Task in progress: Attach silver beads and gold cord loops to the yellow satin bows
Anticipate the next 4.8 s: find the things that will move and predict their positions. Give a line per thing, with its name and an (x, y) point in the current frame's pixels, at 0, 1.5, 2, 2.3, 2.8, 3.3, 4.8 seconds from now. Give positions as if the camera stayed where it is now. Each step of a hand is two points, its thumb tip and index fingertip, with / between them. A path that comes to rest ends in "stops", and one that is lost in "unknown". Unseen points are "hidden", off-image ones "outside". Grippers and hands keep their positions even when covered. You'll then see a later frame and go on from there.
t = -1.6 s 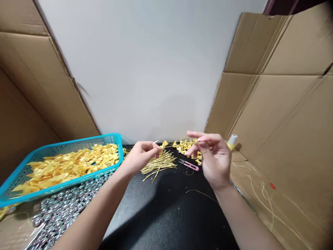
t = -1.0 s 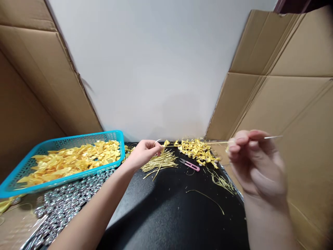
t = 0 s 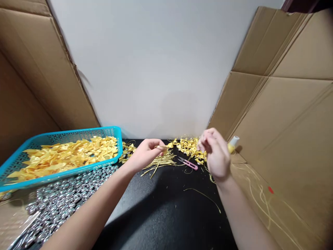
yellow satin bow with bead and cord loop: (170, 146) (174, 151) (174, 152) (175, 156) (176, 149) (178, 151) (162, 168)
needle with yellow thread: (203, 141) (177, 149) (177, 151) (179, 153) (182, 146) (182, 149) (200, 167)
left hand: (166, 148)/(164, 155) (174, 155)/(166, 163) (172, 156)/(167, 163) (173, 156)/(165, 164) (170, 153)/(166, 160) (171, 150)/(169, 157) (160, 165)/(157, 172)
right hand: (209, 133)/(207, 143) (178, 152)/(195, 154) (179, 154)/(195, 158) (177, 156)/(195, 151) (181, 148)/(199, 149) (178, 147)/(194, 147) (208, 166)/(202, 183)

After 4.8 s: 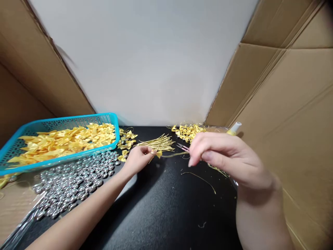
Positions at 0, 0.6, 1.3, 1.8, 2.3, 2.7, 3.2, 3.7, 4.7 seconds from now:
yellow satin bow with bead and cord loop: (159, 154) (157, 181) (148, 164) (156, 168) (159, 167) (146, 171) (148, 169) (155, 172) (154, 169)
needle with yellow thread: (191, 153) (176, 141) (162, 149) (165, 138) (157, 142) (155, 147) (154, 146) (154, 149) (158, 154)
left hand: (157, 151)/(154, 157) (159, 171)/(162, 162) (160, 145)/(164, 147) (158, 144)/(157, 156) (153, 147)/(155, 158) (153, 149)/(153, 161) (150, 146)/(150, 157) (153, 150)/(152, 163) (157, 151)/(161, 157)
right hand: (201, 152)/(194, 170) (174, 140)/(177, 135) (161, 150)/(161, 149) (164, 138)/(164, 136) (159, 141)/(155, 139) (156, 145)/(155, 147) (156, 144)/(155, 140) (157, 146)/(154, 148) (162, 153)/(160, 157)

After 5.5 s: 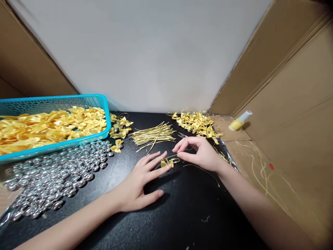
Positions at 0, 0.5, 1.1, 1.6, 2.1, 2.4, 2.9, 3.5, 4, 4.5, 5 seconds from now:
needle with yellow thread: (176, 154) (179, 151) (177, 152) (174, 149) (177, 146) (176, 147) (176, 147) (177, 147) (177, 146) stops
left hand: (162, 191)/(173, 166) (156, 184)/(167, 178) (160, 164)/(160, 162) (174, 161)/(174, 164) (165, 158)/(165, 158) (158, 166)/(157, 167) (162, 168)/(160, 169) (159, 166)/(156, 171) (174, 159)/(174, 158) (171, 157)/(172, 160) (172, 157)/(171, 160)
right hand: (178, 155)/(179, 157) (183, 147)/(186, 148) (178, 149)/(180, 149) (175, 148)/(177, 148) (176, 142)/(179, 144) (175, 143)/(178, 144) (174, 144)/(178, 146) (175, 143)/(179, 144) (175, 144)/(179, 144) (175, 144)/(179, 143) (176, 142)/(180, 141)

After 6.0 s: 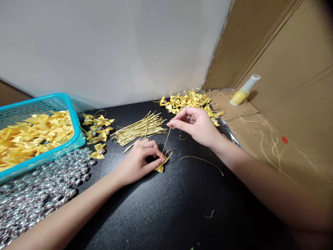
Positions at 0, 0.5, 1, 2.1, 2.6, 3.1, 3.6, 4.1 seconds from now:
yellow satin bow with bead and cord loop: (161, 165) (162, 165) (162, 166) (162, 179) stops
needle with yellow thread: (170, 129) (170, 129) (172, 127) (176, 140) (179, 139) (182, 135) (181, 129) (178, 123)
left hand: (165, 159)/(164, 162) (165, 160)/(165, 163) (168, 163)/(166, 167) (168, 175)/(164, 175) (167, 179)/(164, 178) (167, 178)/(163, 179) stops
right hand: (167, 123)/(175, 123) (167, 125)/(174, 124) (171, 120)/(178, 120) (163, 127)/(169, 130) (168, 125)/(176, 128) (170, 126)/(180, 125) (165, 112)/(174, 116) (160, 103)/(171, 105)

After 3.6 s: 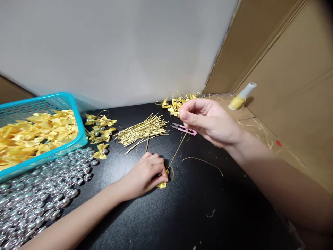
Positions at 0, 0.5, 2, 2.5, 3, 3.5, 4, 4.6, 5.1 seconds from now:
yellow satin bow with bead and cord loop: (163, 181) (163, 181) (169, 171) (171, 142) (168, 70) hidden hidden hidden hidden
needle with yellow thread: (186, 131) (183, 125) (154, 143) (157, 144) (161, 144) (169, 146) (167, 143) (166, 139) (141, 165)
left hand: (169, 178)/(164, 180) (169, 179)/(164, 181) (163, 168)/(162, 166) (153, 154)/(155, 154) (148, 97)/(145, 114) unknown
right hand: (177, 115)/(182, 118) (171, 106)/(178, 109) (176, 173)/(176, 173) (175, 145)/(174, 148) (183, 76)/(176, 87) unknown

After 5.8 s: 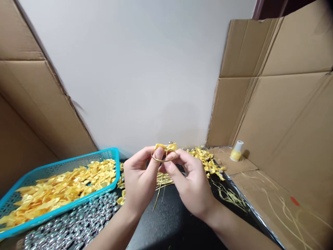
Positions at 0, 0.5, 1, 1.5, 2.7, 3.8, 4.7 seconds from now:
yellow satin bow with bead and cord loop: (166, 148) (163, 149) (162, 147) (168, 150) (168, 151) (172, 191) (172, 182)
needle with yellow thread: (164, 182) (169, 164) (169, 166) (173, 165) (174, 163) (177, 169) (181, 156)
left hand: (164, 151)/(168, 150) (161, 147)/(165, 149) (161, 146)/(166, 148) (165, 146)/(167, 160) (166, 150)/(167, 157) (174, 186)/(170, 193) (181, 165)/(178, 175)
right hand: (165, 162)/(163, 168) (167, 165)/(173, 174) (169, 172)/(170, 181) (172, 166)/(175, 176) (173, 163)/(185, 178) (177, 166)/(185, 175) (181, 155)/(186, 163)

